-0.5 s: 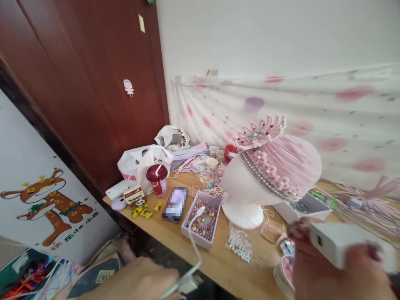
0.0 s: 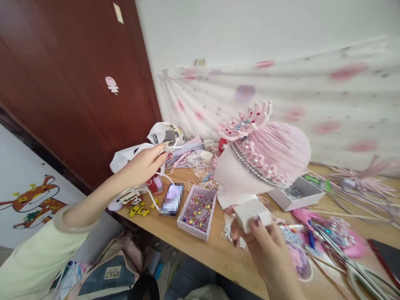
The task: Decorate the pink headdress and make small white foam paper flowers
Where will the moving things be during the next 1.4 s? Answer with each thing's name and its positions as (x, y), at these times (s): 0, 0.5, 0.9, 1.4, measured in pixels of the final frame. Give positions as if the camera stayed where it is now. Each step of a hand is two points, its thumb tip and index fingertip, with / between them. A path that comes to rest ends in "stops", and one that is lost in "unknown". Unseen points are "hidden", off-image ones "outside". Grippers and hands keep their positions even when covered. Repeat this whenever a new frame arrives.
white USB wall charger: (252, 214) (276, 218) (273, 213) (268, 213)
white charging cable: (164, 174) (193, 141) hidden hidden
left hand: (169, 153)/(164, 161) (197, 150)/(191, 145) (193, 165)/(190, 159) (198, 163)/(195, 162)
right hand: (255, 219)/(239, 215) (262, 215)/(279, 238) (265, 214)/(273, 222) (264, 207)/(248, 209)

